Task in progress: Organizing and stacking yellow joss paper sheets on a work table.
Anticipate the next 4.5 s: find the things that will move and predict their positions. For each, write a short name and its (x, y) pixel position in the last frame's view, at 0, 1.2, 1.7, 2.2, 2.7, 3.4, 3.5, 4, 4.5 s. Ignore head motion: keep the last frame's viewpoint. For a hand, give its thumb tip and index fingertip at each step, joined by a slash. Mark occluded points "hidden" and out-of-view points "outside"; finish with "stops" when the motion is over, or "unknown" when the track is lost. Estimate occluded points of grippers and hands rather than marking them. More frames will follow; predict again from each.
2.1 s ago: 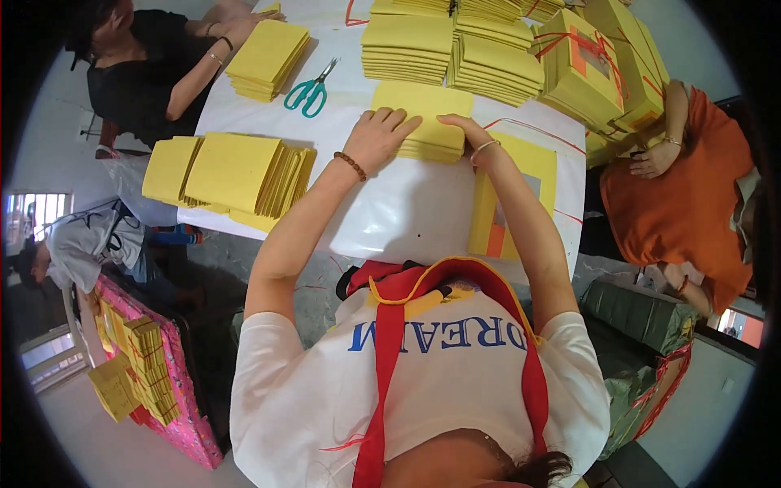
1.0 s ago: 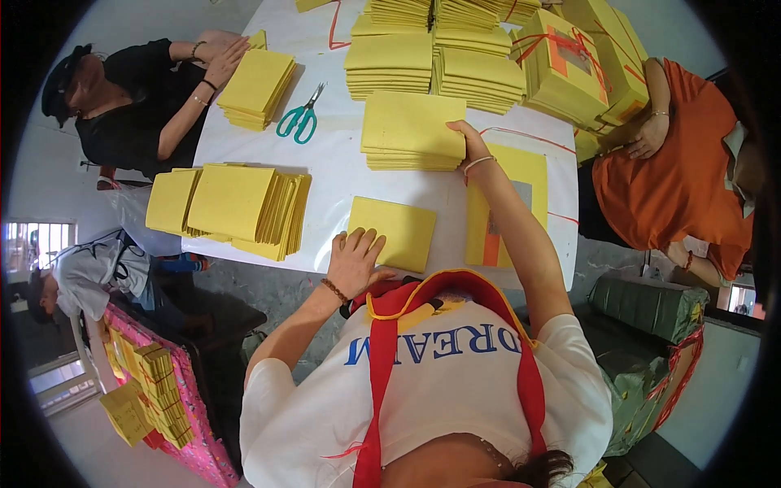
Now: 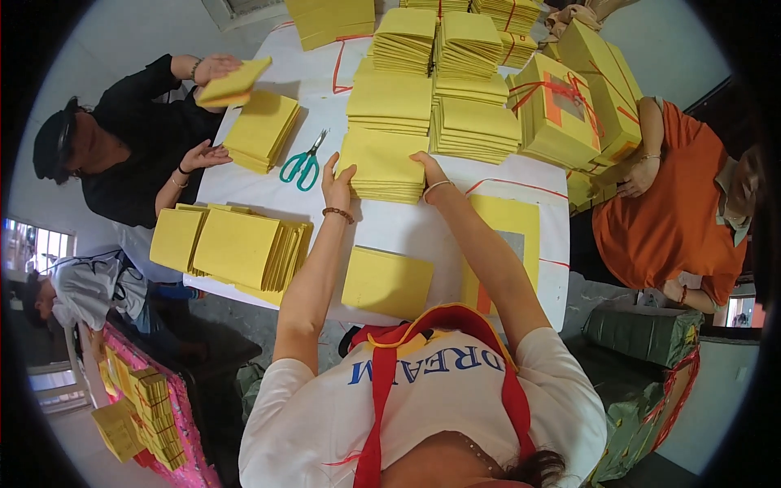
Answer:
folded yellow joss paper bundle: (387, 282) (388, 279) (387, 235) stops
left hand: (354, 165)/(337, 152) (390, 310)/(398, 278) (392, 265)/(396, 232) (465, 258)/(458, 234) (452, 260)/(447, 237) (469, 289)/(469, 284) (470, 288)/(468, 284) (467, 279)/(464, 280) (470, 293)/(470, 286)
right hand: (410, 150)/(398, 155) (434, 149)/(454, 139) (556, 238)/(557, 226) (526, 264)/(529, 249) (519, 277)/(525, 262) (534, 268)/(514, 270) (535, 267)/(513, 269) (512, 284)/(513, 267) (511, 286)/(513, 267)

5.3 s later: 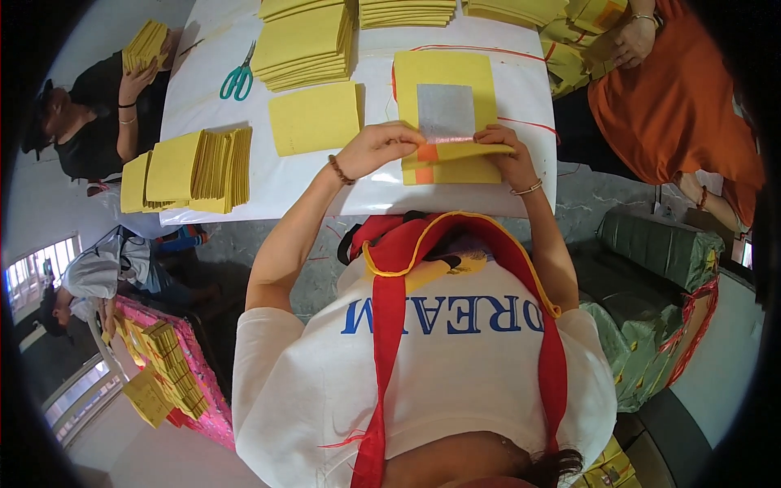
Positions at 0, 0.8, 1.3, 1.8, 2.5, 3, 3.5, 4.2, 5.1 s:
folded yellow joss paper bundle: (447, 117) (449, 130) (441, 129) (444, 124) (445, 124) (449, 119) (445, 118) (315, 118) (311, 114)
left hand: (413, 158)/(420, 143) (406, 150)/(401, 151) (402, 142)/(389, 119) (456, 164)/(463, 129) (448, 166)/(444, 136) (448, 155)/(456, 131) (436, 139)/(451, 121) (316, 136)/(323, 113) (315, 147)/(320, 126)
right hand: (483, 155)/(480, 140) (482, 155)/(482, 140) (475, 142)/(480, 123) (474, 139)/(482, 118) (439, 146)/(451, 114) (468, 128)/(475, 100) (506, 128)/(488, 113) (475, 149)/(483, 120) (470, 151)/(482, 122)

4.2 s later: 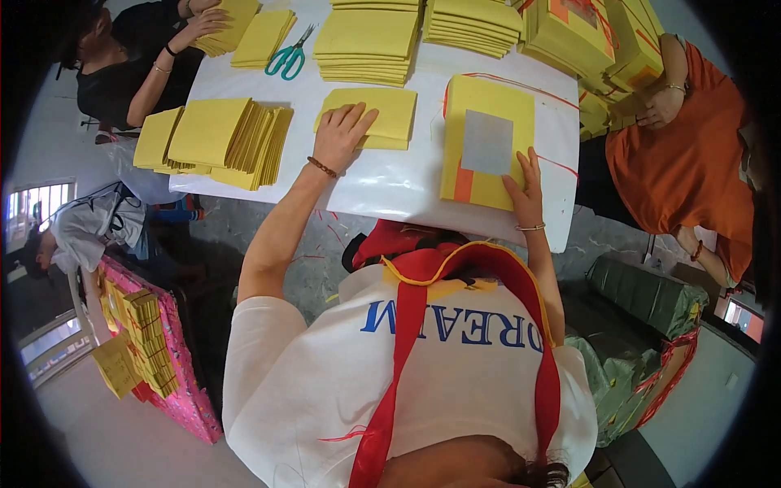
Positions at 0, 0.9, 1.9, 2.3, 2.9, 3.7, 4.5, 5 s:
left hand: (359, 133)/(373, 112) (353, 144)/(363, 124) (461, 180)/(459, 176) (463, 172)/(462, 174) (461, 184)/(469, 169) (451, 198)/(479, 182) (460, 177)/(483, 148) (443, 172)/(465, 169)
right hand: (505, 178)/(517, 152) (500, 179)/(515, 154) (543, 174)/(514, 171) (543, 176)/(515, 170) (513, 184)/(513, 168) (513, 185)/(514, 171) (516, 189)/(517, 165) (517, 194)/(527, 167)

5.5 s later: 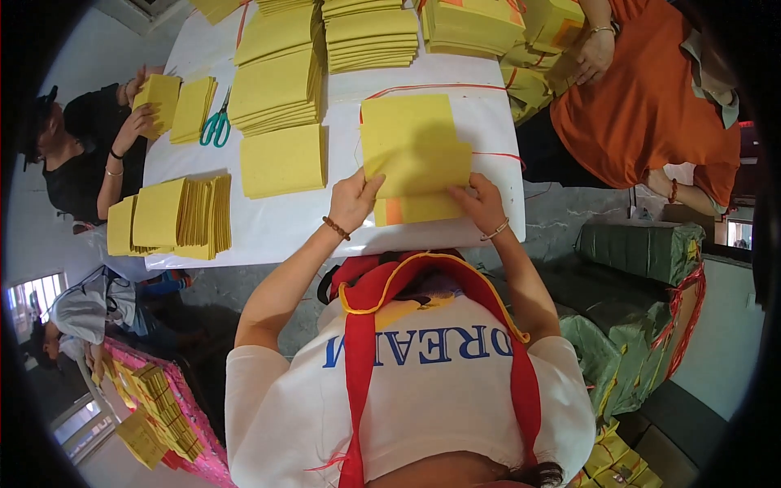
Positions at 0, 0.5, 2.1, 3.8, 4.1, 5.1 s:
folded yellow joss paper bundle: (417, 166) (413, 151) (413, 152) (289, 158) stops
left hand: (380, 178)/(380, 175) (380, 156)/(375, 164) (414, 162)/(410, 130) (297, 189)/(300, 161) (288, 193)/(290, 161) (326, 172)/(296, 148)
right hand: (450, 193)/(452, 174) (444, 167)/(450, 142) (413, 171)/(421, 138) (609, 173)/(593, 134) (375, 125)/(355, 114) (453, 177)/(462, 148)

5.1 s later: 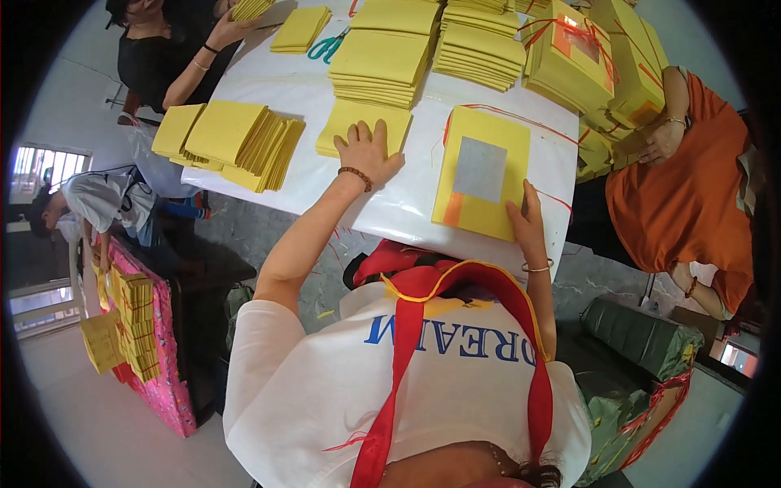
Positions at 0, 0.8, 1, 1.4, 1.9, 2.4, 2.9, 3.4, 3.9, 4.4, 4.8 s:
left hand: (397, 157)/(376, 124) (410, 142)/(404, 116) (441, 171)/(430, 154) (445, 183)/(436, 154) (447, 229)/(463, 212) (444, 229)/(459, 213) (459, 195)/(451, 196) (453, 183)/(452, 190) (459, 179)/(456, 188) (455, 179)/(453, 189) (458, 185)/(454, 193)
right hand: (509, 204)/(525, 181) (484, 160)/(499, 120) (531, 198)/(538, 188) (503, 207)/(520, 189) (492, 216)/(497, 199) (487, 215)/(493, 198) (533, 201)/(513, 192) (531, 204)/(515, 191) (508, 216)/(512, 196) stops

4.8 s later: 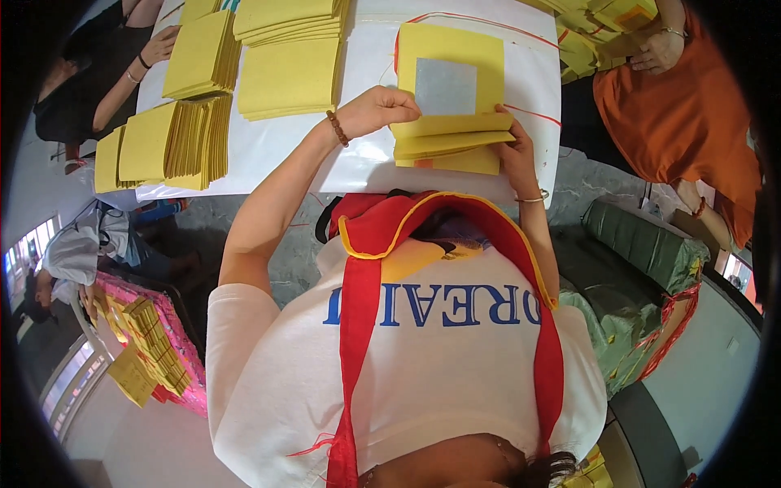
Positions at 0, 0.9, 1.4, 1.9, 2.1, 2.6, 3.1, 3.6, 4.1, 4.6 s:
folded yellow joss paper bundle: (449, 93) (450, 93) (453, 132) (454, 109) (451, 105) (450, 105) (448, 107) (450, 105) (455, 95) (288, 74)
left hand: (418, 116)/(417, 124) (409, 134)/(422, 105) (406, 153)/(426, 142) (416, 114)/(412, 114) (415, 107)/(411, 103) (438, 106)/(431, 74) (456, 135)/(462, 101) (442, 149)/(470, 115) (430, 103)/(441, 90) (273, 93)/(290, 67)
right hand: (490, 136)/(493, 110) (490, 130)/(488, 120) (494, 176)/(493, 160) (485, 123)/(505, 99) (481, 115)/(498, 94) (480, 115)/(494, 98) (455, 126)/(472, 93) (462, 124)/(470, 95) (523, 128)/(524, 112) (513, 129)/(511, 117)

